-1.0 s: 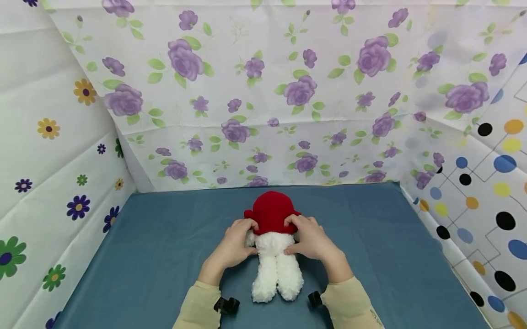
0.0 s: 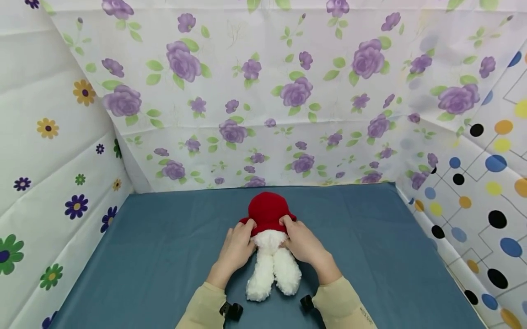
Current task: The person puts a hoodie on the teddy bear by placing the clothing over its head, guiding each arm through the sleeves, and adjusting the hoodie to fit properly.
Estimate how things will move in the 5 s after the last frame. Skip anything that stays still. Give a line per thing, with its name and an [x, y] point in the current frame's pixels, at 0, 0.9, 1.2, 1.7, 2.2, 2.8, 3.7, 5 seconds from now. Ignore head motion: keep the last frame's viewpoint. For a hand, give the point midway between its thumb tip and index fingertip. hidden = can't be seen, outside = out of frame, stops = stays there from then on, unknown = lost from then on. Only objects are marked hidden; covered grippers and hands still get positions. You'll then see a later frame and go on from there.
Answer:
white teddy bear: [270, 245] [269, 246] [269, 247] [269, 248] [269, 248] [270, 250] [270, 256] [268, 261]
left hand: [253, 232] [250, 237] [249, 239] [248, 244] [254, 244] [254, 241] [250, 252] [250, 251]
right hand: [277, 233] [276, 237] [275, 237] [280, 243] [280, 241] [279, 239] [277, 251] [267, 249]

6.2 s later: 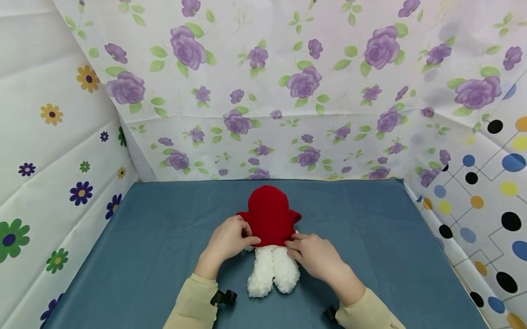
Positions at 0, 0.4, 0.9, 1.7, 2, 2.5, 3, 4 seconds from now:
left hand: [251, 239] [252, 232] [256, 197] [262, 208] [263, 210] [262, 215] [263, 214] [261, 225]
right hand: [283, 248] [284, 242] [272, 205] [269, 207] [272, 209] [272, 213] [275, 220] [270, 214]

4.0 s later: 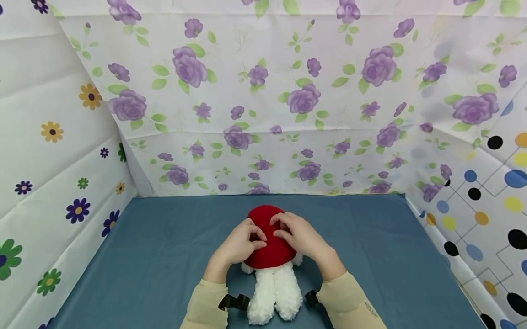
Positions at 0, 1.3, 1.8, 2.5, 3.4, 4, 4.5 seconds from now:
left hand: [262, 240] [262, 224] [261, 230] [260, 234] [261, 226] stops
right hand: [270, 229] [276, 240] [272, 228] [273, 234] stops

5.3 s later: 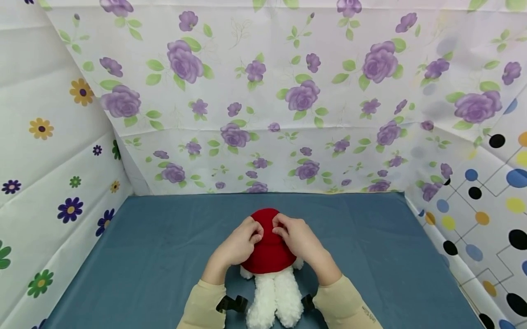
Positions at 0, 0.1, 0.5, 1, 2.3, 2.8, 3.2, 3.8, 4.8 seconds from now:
left hand: [258, 235] [258, 233] [259, 224] [259, 231] [258, 224] [256, 230] [259, 237] [258, 235] [260, 226]
right hand: [271, 229] [272, 230] [274, 235] [272, 233] [274, 235] [271, 234] [272, 233] [274, 227] [276, 239]

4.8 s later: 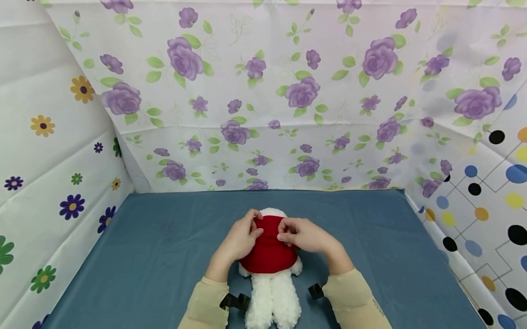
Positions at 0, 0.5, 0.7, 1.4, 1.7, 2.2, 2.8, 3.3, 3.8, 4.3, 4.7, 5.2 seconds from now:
white teddy bear: [271, 278] [271, 278] [271, 278] [272, 279] [272, 279] [272, 280] [272, 281] [264, 269] [264, 268] [280, 265] [279, 264] [258, 250]
small red hoodie: [269, 246] [269, 246] [269, 246] [270, 251] [270, 251] [269, 253] [269, 256] [263, 241] [262, 242] [283, 239] [282, 238] [264, 226]
left hand: [260, 223] [259, 220] [259, 222] [263, 234] [262, 233] [264, 239] [264, 241] [244, 220] [233, 231] [261, 234] [261, 232] [245, 216]
right hand: [276, 236] [273, 224] [274, 226] [274, 227] [275, 228] [274, 237] [280, 239] [283, 221] [297, 223] [302, 223] stops

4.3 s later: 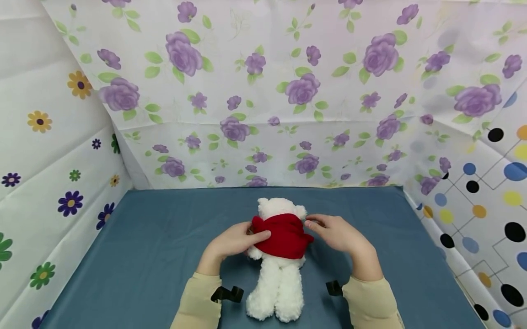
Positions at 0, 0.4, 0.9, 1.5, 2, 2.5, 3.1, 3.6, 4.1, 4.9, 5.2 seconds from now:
white teddy bear: [279, 261] [278, 261] [258, 247] [270, 243] [285, 249] [271, 245] [263, 245] stops
small red hoodie: [282, 236] [281, 235] [263, 223] [281, 218] [290, 226] [274, 222] [270, 218] [274, 224] [271, 223] stops
left hand: [260, 231] [261, 229] [245, 213] [257, 218] [261, 226] [253, 221] [260, 220] [263, 228] stops
right hand: [301, 220] [302, 221] [300, 222] [298, 223] [300, 225] [285, 221] [278, 230] [277, 236] [274, 235] stops

